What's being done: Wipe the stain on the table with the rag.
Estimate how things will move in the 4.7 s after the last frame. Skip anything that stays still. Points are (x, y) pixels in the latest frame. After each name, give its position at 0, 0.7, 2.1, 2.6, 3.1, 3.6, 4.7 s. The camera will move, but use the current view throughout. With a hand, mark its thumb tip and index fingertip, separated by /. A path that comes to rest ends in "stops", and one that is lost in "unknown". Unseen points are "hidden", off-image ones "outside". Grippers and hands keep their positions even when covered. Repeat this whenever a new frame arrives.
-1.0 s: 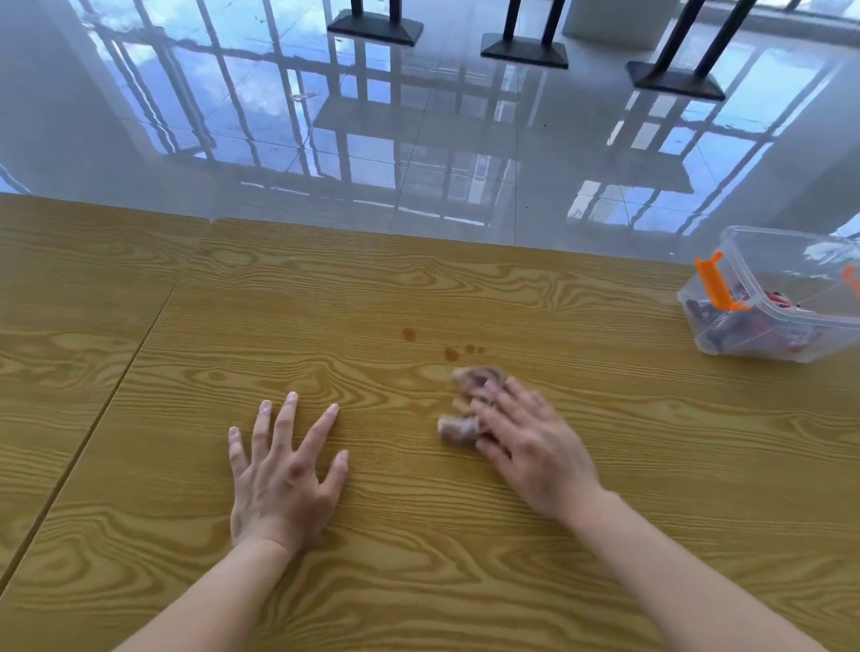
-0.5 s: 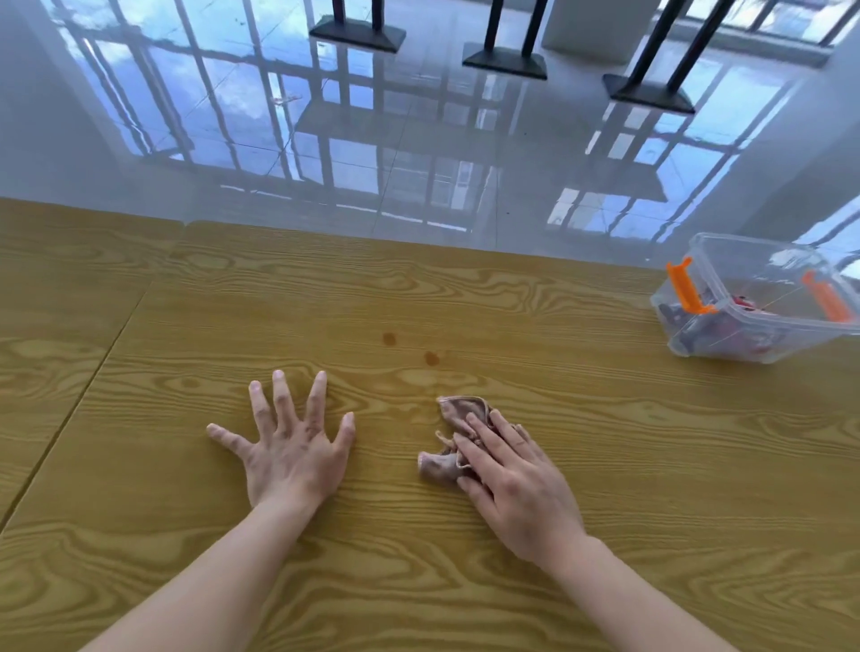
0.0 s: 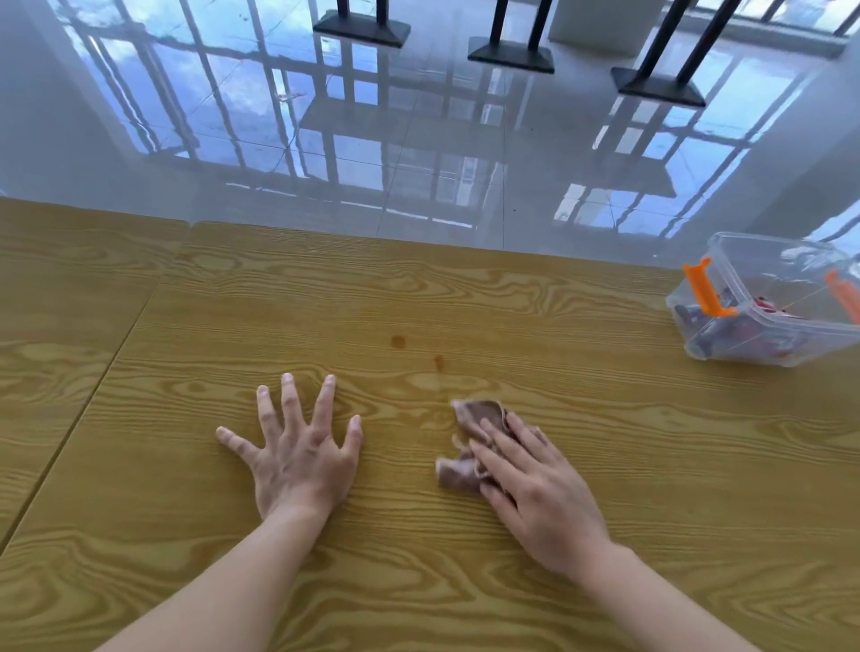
crumpled brownish-gray rag: (474, 444) (472, 357) (509, 351) (421, 350) (503, 370) (392, 369) (216, 358)
left hand: (357, 415)/(328, 376) (354, 415)/(328, 376) (332, 413)/(324, 382) (329, 415)/(323, 384) (274, 449)/(294, 413) (232, 449)/(236, 407) (203, 399)/(208, 360)
right hand: (484, 481)/(475, 439) (465, 380)/(472, 350) (502, 379)/(504, 350) (417, 378)/(421, 349) (488, 400)/(494, 371) (377, 400)/(392, 367) (258, 369)/(245, 351)

